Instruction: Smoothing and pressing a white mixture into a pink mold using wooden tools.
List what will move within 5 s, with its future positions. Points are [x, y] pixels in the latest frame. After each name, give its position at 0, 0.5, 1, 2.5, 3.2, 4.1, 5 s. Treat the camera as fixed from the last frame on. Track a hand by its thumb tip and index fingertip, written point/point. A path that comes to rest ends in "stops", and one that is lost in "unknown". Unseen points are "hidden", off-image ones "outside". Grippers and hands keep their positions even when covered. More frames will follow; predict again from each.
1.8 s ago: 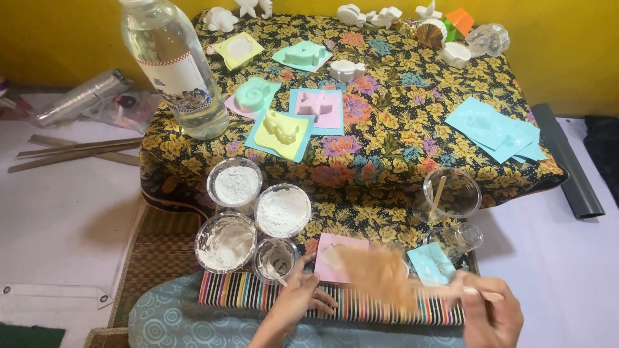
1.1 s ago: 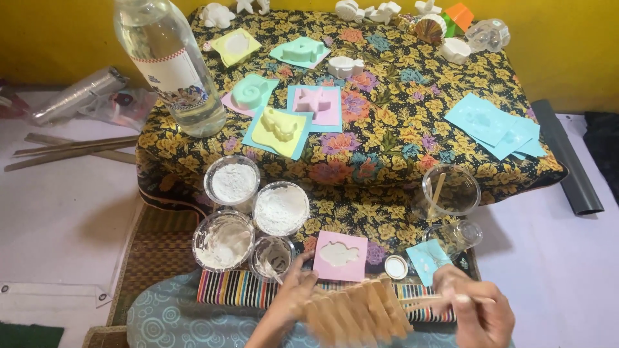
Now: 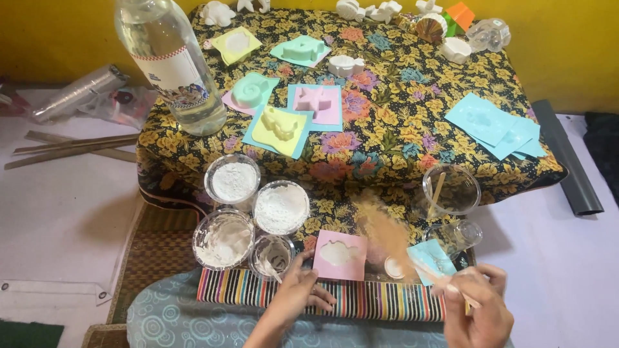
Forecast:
popsicle stick fan: [389, 237] [379, 260] [357, 308] [470, 152] [430, 101] stops
pink mold with white plaster: [339, 255] [341, 255] [340, 255] [340, 255] [343, 257] [347, 259] [353, 265]
clear plastic cup with wooden sticks: [448, 192] [448, 192] [448, 192] [448, 192] [449, 183] [423, 193] [435, 199]
left hand: [317, 270]/[314, 253] [318, 268]/[316, 253] [323, 275]/[315, 251] [320, 271]/[318, 260] [328, 269]/[326, 280] [329, 269]/[325, 279] [331, 277]/[336, 268]
right hand: [452, 286]/[452, 287] [456, 296]/[448, 292] [455, 285]/[442, 281] [569, 179]/[568, 190] [405, 196]/[394, 185] [409, 208]/[430, 182] [424, 221]/[423, 212]

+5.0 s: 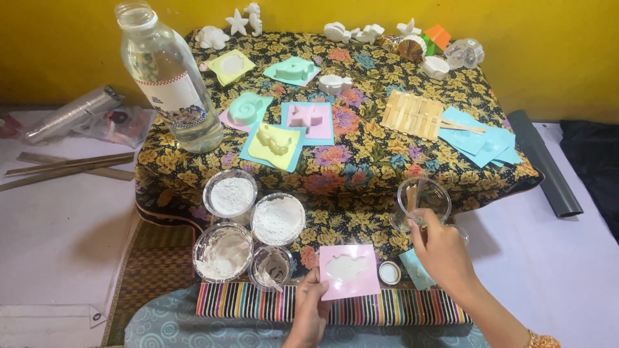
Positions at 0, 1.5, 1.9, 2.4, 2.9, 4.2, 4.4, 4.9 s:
popsicle stick fan: [413, 115] [413, 115] [409, 116] [438, 95] [389, 239] [387, 266] [398, 280] [397, 234]
pink mold with white plaster: [348, 272] [345, 273] [349, 270] [347, 263] [341, 261] stops
left hand: [328, 284]/[333, 275] [347, 258]/[353, 243] [334, 252]/[349, 241] [325, 255]/[351, 245] [324, 257]/[343, 244] [303, 246]/[342, 236] [303, 248]/[348, 241] [310, 262]/[340, 239]
right hand: [413, 226]/[412, 217] [454, 179]/[465, 164] [460, 126]/[463, 128] [527, 68]/[523, 74] [459, 213]/[445, 223] [471, 246]/[455, 236] [494, 236]/[476, 227] [516, 213]/[498, 209]

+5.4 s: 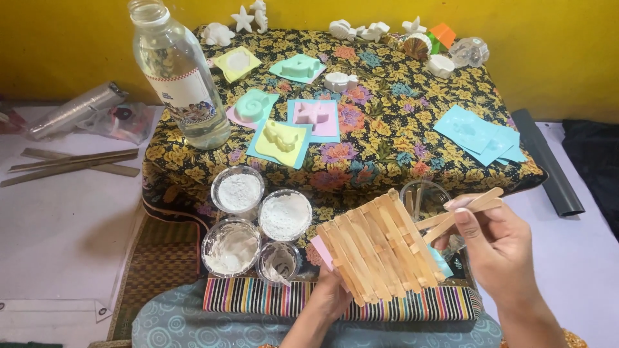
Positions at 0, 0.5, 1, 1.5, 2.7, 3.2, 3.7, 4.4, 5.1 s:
popsicle stick fan: [380, 247] [374, 248] [415, 229] [401, 282] [396, 271] [379, 253] [375, 250] [422, 312] [403, 322]
pink mold with white plaster: [324, 251] [321, 252] [347, 255] [348, 248] [337, 252] [328, 256] [326, 255] [356, 259] [351, 261]
left hand: [344, 265]/[345, 239] [347, 261]/[348, 243] [320, 264]/[355, 237] [312, 238]/[363, 230] [301, 241]/[347, 237] [334, 270]/[359, 243] [349, 258]/[359, 242] [322, 237]/[367, 226] [341, 247]/[357, 243]
right hand: [460, 215]/[450, 210] [447, 229]/[439, 225] [516, 202]/[503, 198] [496, 240]/[477, 240] [490, 240]/[480, 234] [450, 219]/[438, 215] [441, 220]/[431, 218] [503, 265]/[486, 261] [494, 286]/[471, 282]

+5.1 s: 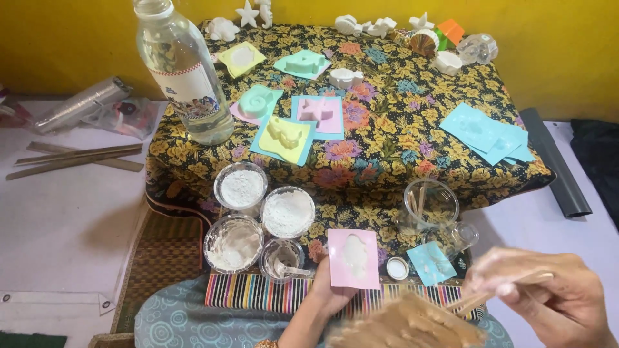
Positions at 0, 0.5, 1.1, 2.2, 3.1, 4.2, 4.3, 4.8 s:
popsicle stick fan: [406, 324] [398, 280] [387, 302] [394, 265] [379, 310] [392, 312] [379, 215] [388, 294]
left hand: [343, 245]/[359, 241] [339, 254]/[357, 244] [339, 258]/[355, 255] [344, 253]/[359, 245] [335, 260]/[342, 266] [337, 250]/[353, 244] [334, 251]/[351, 241] [338, 252]/[354, 250]
right hand: [501, 289]/[476, 284] [484, 259]/[525, 286] [464, 287]/[451, 279] [446, 284]/[435, 274] [442, 290]/[434, 292] [449, 283]/[433, 286] [469, 254]/[440, 253] [455, 273]/[436, 271]

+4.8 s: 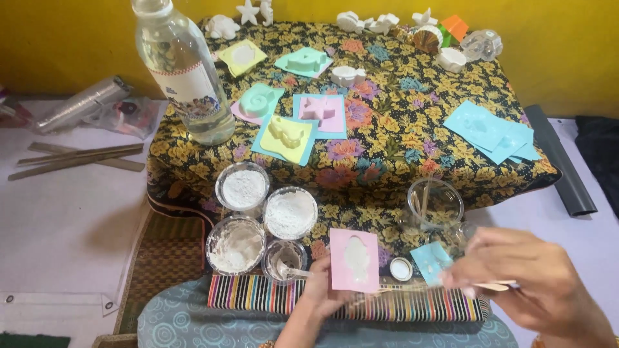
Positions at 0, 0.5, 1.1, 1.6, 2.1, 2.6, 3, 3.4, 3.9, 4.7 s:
popsicle stick fan: [392, 298] [392, 228] [395, 251] [385, 236] [389, 247] [394, 231] [400, 277] [381, 221] [421, 303] [405, 226]
left hand: [340, 253]/[357, 250] [343, 250]/[362, 245] [339, 250]/[361, 242] [338, 252]/[358, 239] [337, 248]/[358, 242] [336, 248]/[354, 237] [334, 249]/[353, 241] [334, 253]/[348, 244] [341, 254]/[360, 247] [344, 256]/[352, 242]
right hand: [460, 277]/[441, 274] [476, 250]/[455, 246] [475, 248]/[456, 256] [470, 245]/[450, 251] [459, 242]/[449, 248] [455, 229]/[451, 244] [457, 240]/[444, 247] [460, 245]/[451, 248] [485, 256]/[468, 264] [495, 231]/[482, 236]

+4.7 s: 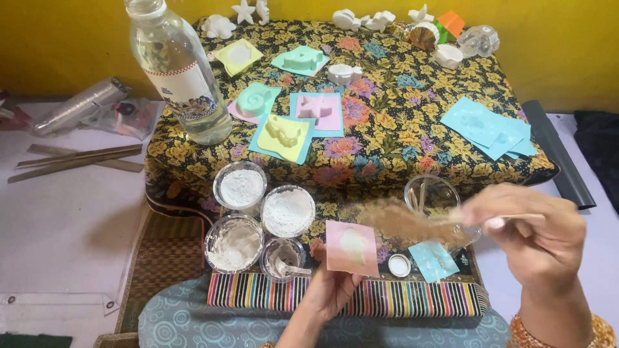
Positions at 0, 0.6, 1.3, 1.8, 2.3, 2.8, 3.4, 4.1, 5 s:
popsicle stick fan: [401, 222] [403, 297] [392, 208] [395, 236] [396, 268] [401, 223] [387, 264] [414, 227] [412, 277]
pink mold with white plaster: [352, 248] [352, 251] [360, 258] [358, 261] [349, 256] [352, 254] [352, 223] [362, 253] [362, 266]
left hand: [343, 253]/[350, 239] [338, 257]/[358, 258] [354, 270]/[347, 238] [371, 276]/[347, 240] [373, 274]/[337, 230] [369, 273]/[328, 223] [379, 261]/[337, 213] [379, 271]/[344, 220] [365, 283]/[365, 244]
right hand: [489, 227]/[477, 232] [458, 253]/[444, 256] [469, 233]/[448, 227] [467, 234]/[452, 237] [459, 244]/[454, 247] [474, 241]/[464, 244] [458, 246]/[453, 248] [482, 250]/[468, 255] [491, 275]/[469, 272]

